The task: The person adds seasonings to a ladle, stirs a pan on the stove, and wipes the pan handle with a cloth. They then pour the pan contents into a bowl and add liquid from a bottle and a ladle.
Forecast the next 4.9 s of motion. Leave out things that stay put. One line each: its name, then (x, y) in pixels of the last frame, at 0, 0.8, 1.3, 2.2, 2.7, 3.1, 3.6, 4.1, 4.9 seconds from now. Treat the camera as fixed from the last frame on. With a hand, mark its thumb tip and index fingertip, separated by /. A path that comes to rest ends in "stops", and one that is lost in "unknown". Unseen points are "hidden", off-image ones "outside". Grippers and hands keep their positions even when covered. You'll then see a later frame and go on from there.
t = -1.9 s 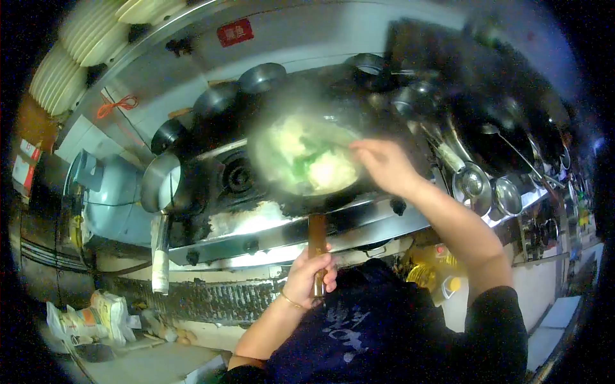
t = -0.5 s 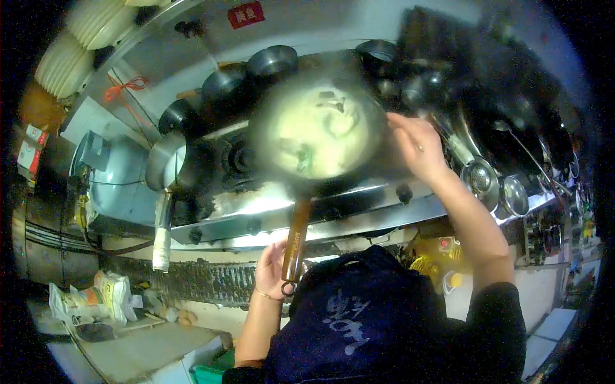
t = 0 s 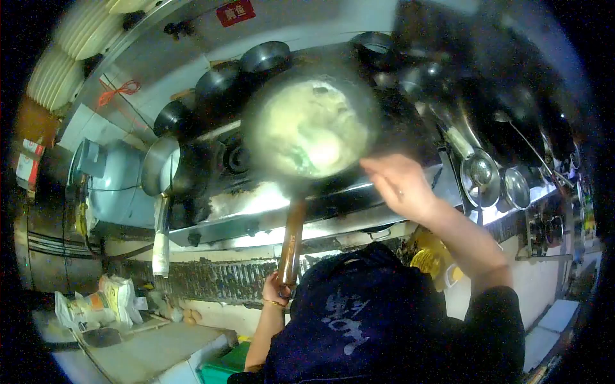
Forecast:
long-handled steel ladle: (336, 156) (384, 134) (366, 145) (343, 153) (335, 157) (305, 147) (324, 117) (330, 116) (321, 154)
left hand: (274, 273)/(280, 272) (283, 288)/(285, 289) (280, 292)/(282, 292) (283, 291)/(284, 293) (285, 289)/(284, 290) (284, 292)/(286, 294) (283, 291)/(286, 292) (280, 286)/(284, 289) (284, 290)/(285, 291)
right hand: (376, 179)/(369, 163) (441, 135)/(427, 133) (416, 135)/(403, 136) (399, 137)/(386, 138) (383, 137)/(372, 141) (348, 125)/(339, 129) (373, 104)/(363, 103) (371, 106)/(362, 105) (369, 134)/(358, 134)

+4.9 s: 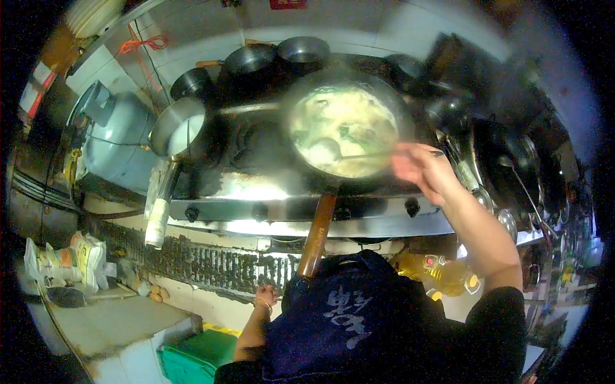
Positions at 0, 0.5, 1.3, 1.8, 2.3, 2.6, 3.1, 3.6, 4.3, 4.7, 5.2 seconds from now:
long-handled steel ladle: (361, 156) (351, 150) (412, 130) (509, 190) (508, 235) (500, 212) (437, 139) (413, 141) (382, 106) (344, 99) (323, 133)
left hand: (270, 285)/(271, 286) (271, 284)/(270, 285) (262, 280)/(267, 282) (280, 266)/(281, 267) (284, 267)/(282, 265) (292, 269)/(290, 268) (278, 301)/(274, 303) (274, 305)/(275, 308) (256, 290)/(263, 293) (260, 296)/(261, 299) (259, 295)/(262, 299)
right hand: (412, 148)/(400, 146) (399, 142)/(387, 142) (465, 149)/(452, 142) (531, 215)/(525, 208) (512, 245)/(510, 240) (507, 229)/(504, 221) (477, 149)/(464, 148) (460, 149)/(440, 149) (415, 107)/(408, 109) (375, 98)/(369, 99) (364, 133)/(353, 136)

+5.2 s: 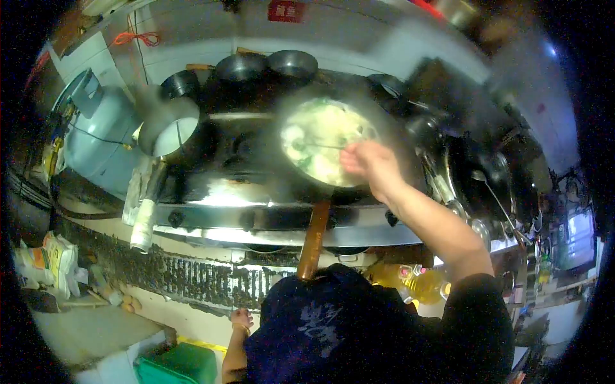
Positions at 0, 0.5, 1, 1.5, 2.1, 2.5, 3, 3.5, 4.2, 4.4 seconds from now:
long-handled steel ladle: (321, 145) (362, 183) (453, 191) (483, 241) (405, 152) (362, 140) (365, 167) (350, 171) (331, 126) (332, 126)
left hand: (240, 307)/(243, 310) (242, 302)/(247, 304) (255, 301)/(254, 299) (261, 285)/(259, 286) (264, 318)/(261, 319) (259, 327)/(259, 329) (242, 304)/(244, 305) stops
right hand: (360, 147)/(349, 149) (408, 189)/(396, 191) (479, 215)/(470, 211) (483, 250)/(481, 249) (440, 170)/(429, 161) (395, 147)/(385, 142) (410, 170)/(399, 167) (397, 171)/(384, 170) (365, 128)/(357, 127) (365, 128)/(357, 127)

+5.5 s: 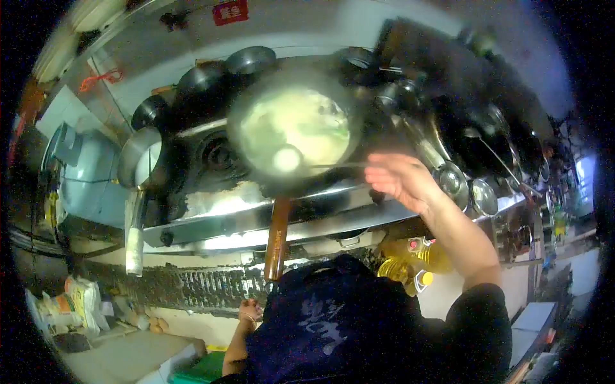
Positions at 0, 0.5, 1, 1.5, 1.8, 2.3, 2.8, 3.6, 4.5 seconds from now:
long-handled steel ladle: (327, 165) (448, 177) (487, 202) (382, 135) (342, 128) (331, 147) (320, 166) (364, 128) (346, 123)
left hand: (251, 299)/(253, 299) (255, 280)/(256, 282) (262, 274)/(262, 276) (262, 309)/(264, 310) (267, 319)/(266, 324) (257, 309)/(259, 310) (258, 308)/(259, 308) (258, 299)/(259, 300) (293, 329)/(293, 330)
right hand: (389, 158)/(374, 158) (481, 202)/(472, 193) (485, 211)/(483, 205) (439, 138)/(427, 135) (386, 131)/(374, 127) (378, 141)/(366, 141) (370, 152)/(357, 154) (407, 101)/(396, 106) (367, 82)/(364, 89)

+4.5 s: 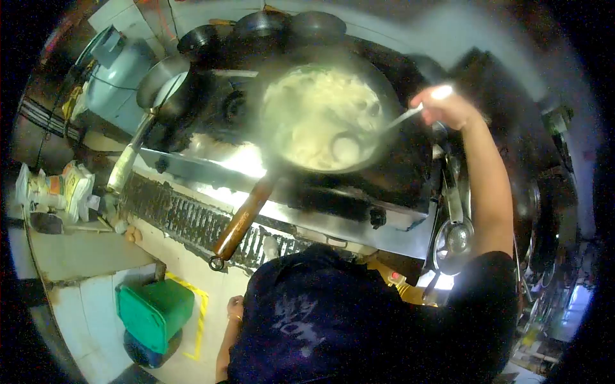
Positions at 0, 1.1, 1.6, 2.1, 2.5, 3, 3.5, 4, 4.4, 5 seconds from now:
long-handled steel ladle: (381, 130) (316, 124) (441, 203) (481, 291) (486, 280) (437, 161) (362, 93) (319, 82) (292, 117) (349, 167)
left hand: (241, 297)/(241, 298) (225, 277)/(225, 279) (229, 250)/(229, 250) (254, 237)/(250, 238) (238, 249)/(238, 249) (229, 267)/(231, 269) (219, 290)/(221, 293) (210, 263)/(213, 266) (215, 268)/(216, 270) (223, 257)/(224, 258)
right hand: (423, 97)/(417, 104) (394, 124)/(378, 122) (484, 244)/(476, 232) (487, 317)/(484, 312) (487, 291)/(485, 286) (481, 195)/(468, 187) (396, 93)/(388, 92) (357, 83)/(349, 84) (343, 117)/(333, 119) (405, 172)/(392, 172)

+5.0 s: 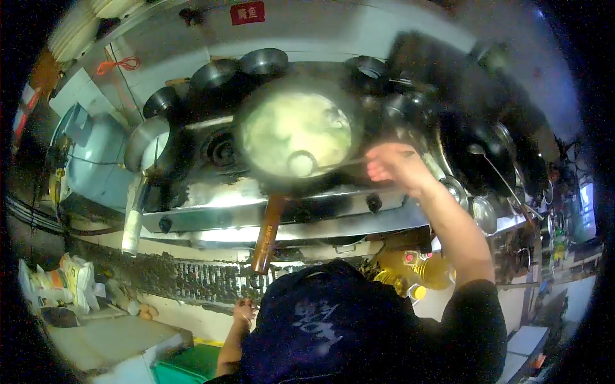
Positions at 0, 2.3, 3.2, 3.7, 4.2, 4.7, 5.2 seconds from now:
long-handled steel ladle: (336, 165) (454, 170) (459, 149) (320, 159) (342, 134) (305, 149) (307, 153)
left hand: (248, 299)/(249, 299) (257, 284)/(256, 282) (272, 273)/(270, 274) (231, 265)/(246, 247) (260, 275)/(255, 244) (260, 279)/(257, 241) (267, 283)/(257, 241)
right hand: (380, 151)/(370, 156) (482, 191)/(476, 186) (482, 184)/(476, 174) (342, 177)/(335, 167) (350, 136)/(349, 126) (340, 167)/(331, 158) (332, 171)/(327, 160)

